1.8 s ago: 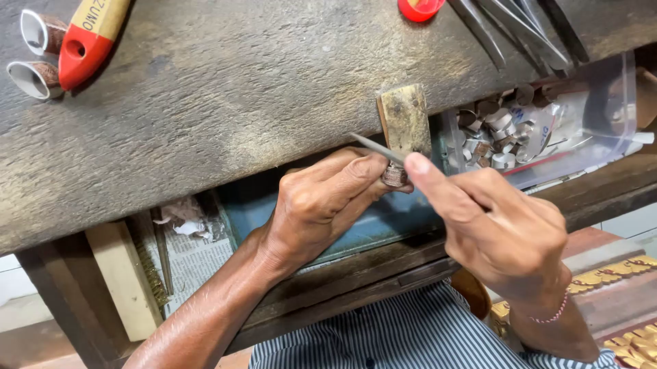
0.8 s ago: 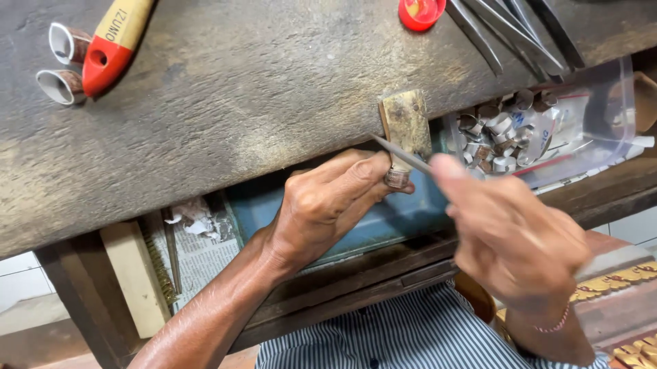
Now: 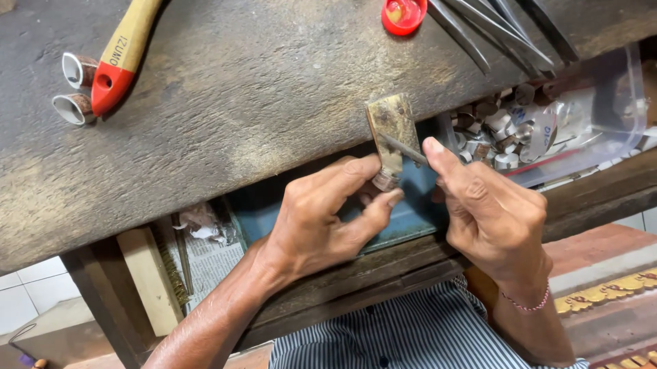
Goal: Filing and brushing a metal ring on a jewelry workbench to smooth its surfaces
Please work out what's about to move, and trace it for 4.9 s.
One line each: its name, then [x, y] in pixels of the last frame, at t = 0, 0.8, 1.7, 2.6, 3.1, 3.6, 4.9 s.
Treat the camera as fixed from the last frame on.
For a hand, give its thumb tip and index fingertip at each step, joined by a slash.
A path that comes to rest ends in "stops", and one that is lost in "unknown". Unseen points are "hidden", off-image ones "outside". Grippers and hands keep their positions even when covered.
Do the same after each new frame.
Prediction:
patterned silver and copper-toned ring: [385, 181] [402, 200] [408, 196] [382, 184] [380, 183] [383, 181] [382, 178]
metal file with red handle: [423, 160] [436, 205] [442, 203] [407, 180] [405, 177] [415, 188] [416, 180]
left hand: [396, 197]/[385, 172] [400, 218]/[409, 194] [404, 217]/[405, 192] [395, 199]/[389, 177] [394, 200]/[385, 180] [378, 181]/[378, 172] [381, 193]/[380, 167]
right hand: [441, 180]/[434, 148] [417, 211]/[422, 199] [425, 206]/[428, 196] [448, 197]/[420, 181] [447, 195]/[418, 178] [452, 205]/[428, 187] [449, 211]/[431, 181]

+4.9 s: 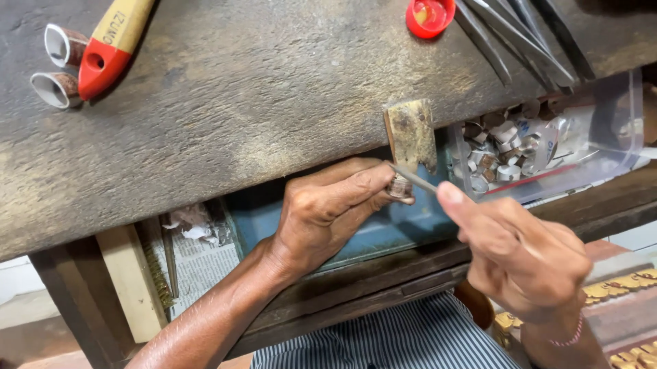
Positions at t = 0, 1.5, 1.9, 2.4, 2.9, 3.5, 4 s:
metal file with red handle: [435, 191] [430, 185] [412, 176] [422, 179] [424, 181] [429, 202] [426, 198]
right hand: [469, 224]/[450, 193] [494, 206]/[444, 186] [485, 195]/[437, 185] [499, 202]/[441, 184] [501, 198]/[441, 183] [494, 212]/[441, 203] [490, 210]/[439, 197]

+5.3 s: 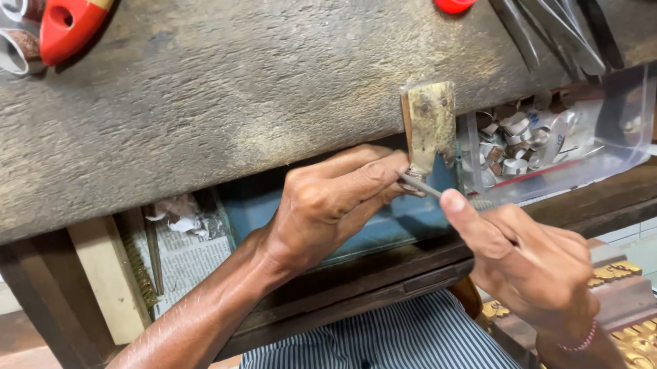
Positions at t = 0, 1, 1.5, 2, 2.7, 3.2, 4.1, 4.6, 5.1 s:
patterned silver and copper-toned ring: [413, 181] [411, 183] [418, 181] [413, 216] [411, 216] hidden hidden [370, 206] [352, 216]
metal file with red handle: [439, 195] [409, 173] [440, 149] [474, 132] [451, 45] [455, 47] [463, 50] stops
wooden paintbrush with red tip: [86, 5] [86, 5] [86, 5] [86, 5] [86, 5] outside [522, 254] [540, 277] [489, 287]
left hand: [402, 185]/[415, 166] [404, 189]/[413, 173] [410, 189]/[420, 166] [414, 227]/[424, 199] [379, 230]/[397, 226] [367, 228]/[388, 222] [371, 202]/[391, 193] [381, 210]/[390, 192] [345, 228]/[385, 205]
right hand: [506, 207]/[453, 197] [493, 189]/[428, 174] [492, 172]/[468, 150] [508, 171]/[506, 140] [489, 31]/outside outside [449, 239]/[496, 231] [482, 245]/[521, 240] [452, 297]/[470, 263]

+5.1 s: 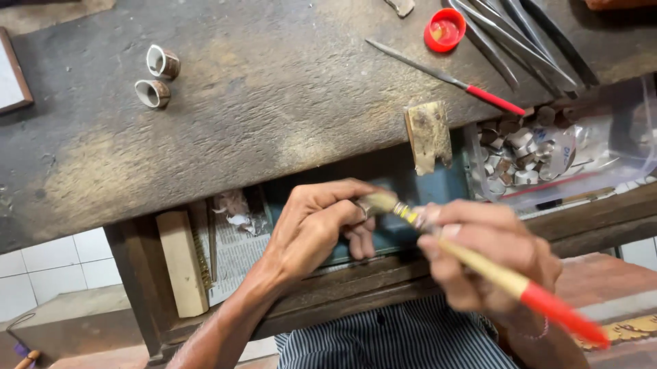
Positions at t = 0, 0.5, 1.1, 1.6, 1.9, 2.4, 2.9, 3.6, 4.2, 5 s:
patterned silver and copper-toned ring: [363, 210] [372, 210] [370, 206] [390, 200] [399, 191] [401, 195] [396, 192] stops
wooden paintbrush with red tip: [474, 262] [515, 250] [504, 241] [450, 217] [454, 217] [467, 219] [493, 217] [479, 217] [453, 219] [453, 220]
left hand: [357, 219]/[392, 202] [367, 220]/[403, 197] [373, 205]/[399, 180] [390, 199]/[403, 178] [385, 207]/[401, 170] [397, 216]/[402, 178] [396, 216]/[388, 180] [396, 213]/[384, 179] stops
right hand: [438, 265]/[453, 237] [470, 223]/[499, 218] [465, 219]/[491, 216] [396, 222]/[420, 195] [409, 203]/[419, 189] [421, 195]/[422, 189] [451, 185]/[444, 182] [440, 190]/[438, 189] [408, 201]/[414, 195] [408, 199]/[412, 196]

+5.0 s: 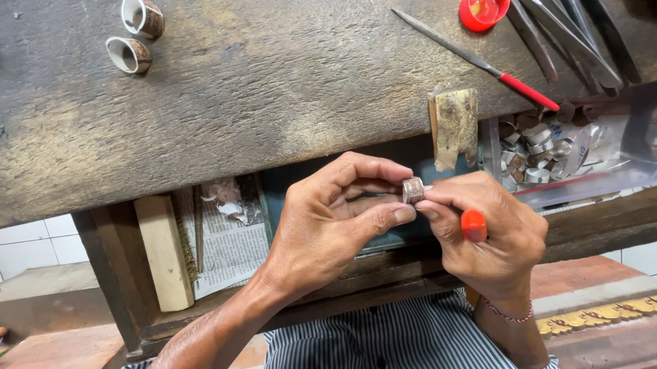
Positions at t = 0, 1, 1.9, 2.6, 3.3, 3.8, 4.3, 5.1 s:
patterned silver and copper-toned ring: [413, 191] [411, 191] [411, 197] [412, 198] [408, 197] [413, 202] [418, 207] [412, 202]
wooden paintbrush with red tip: [473, 227] [469, 228] [482, 225] [478, 226] [519, 234] [257, 85] [320, 69] [320, 69]
left hand: [408, 215]/[402, 175] [405, 216]/[398, 178] [411, 216]/[401, 185] [411, 216]/[402, 188] [413, 218]/[396, 195] [395, 224]/[391, 211] [416, 220]/[421, 209] [409, 220]/[411, 187]
right hand: [426, 202]/[429, 198] [429, 203]/[428, 195] [437, 194]/[432, 196] [436, 197]/[431, 195] [520, 250]/[469, 177] [259, 79]/[266, 25] [606, 180]/[582, 171] [563, 173]/[571, 161]

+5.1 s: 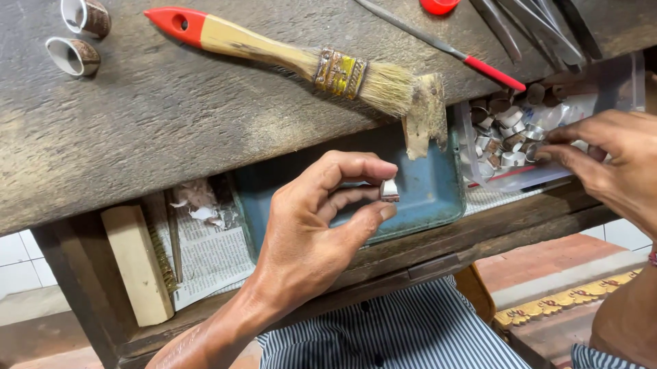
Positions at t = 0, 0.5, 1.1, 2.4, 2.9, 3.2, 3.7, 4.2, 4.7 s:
patterned silver and copper-toned ring: [389, 191] [392, 191] [400, 193] [411, 203] [411, 210] [410, 210] [409, 202] [415, 209] [413, 212]
brownish patterned metal ring: [534, 152] [532, 149] [570, 141] [441, 194] [476, 197] [584, 159] [522, 165] stops
bright silver patterned ring: hidden hidden hidden hidden hidden hidden [541, 138] [438, 198] [434, 199]
left hand: [388, 209]/[387, 175] [391, 211]/[386, 173] [385, 198]/[392, 181] [397, 210]/[404, 192] [400, 218]/[406, 202] [400, 215]/[405, 199] [407, 222]/[402, 192] [414, 223]/[422, 195] [413, 227]/[419, 200]
right hand: [540, 154]/[547, 141] [536, 142]/[554, 136] [588, 138]/[568, 131] [450, 180]/[439, 178] [494, 193]/[475, 180] [609, 151]/[595, 144] [551, 136]/[561, 134] [444, 206]/[452, 206] [434, 207]/[446, 211]

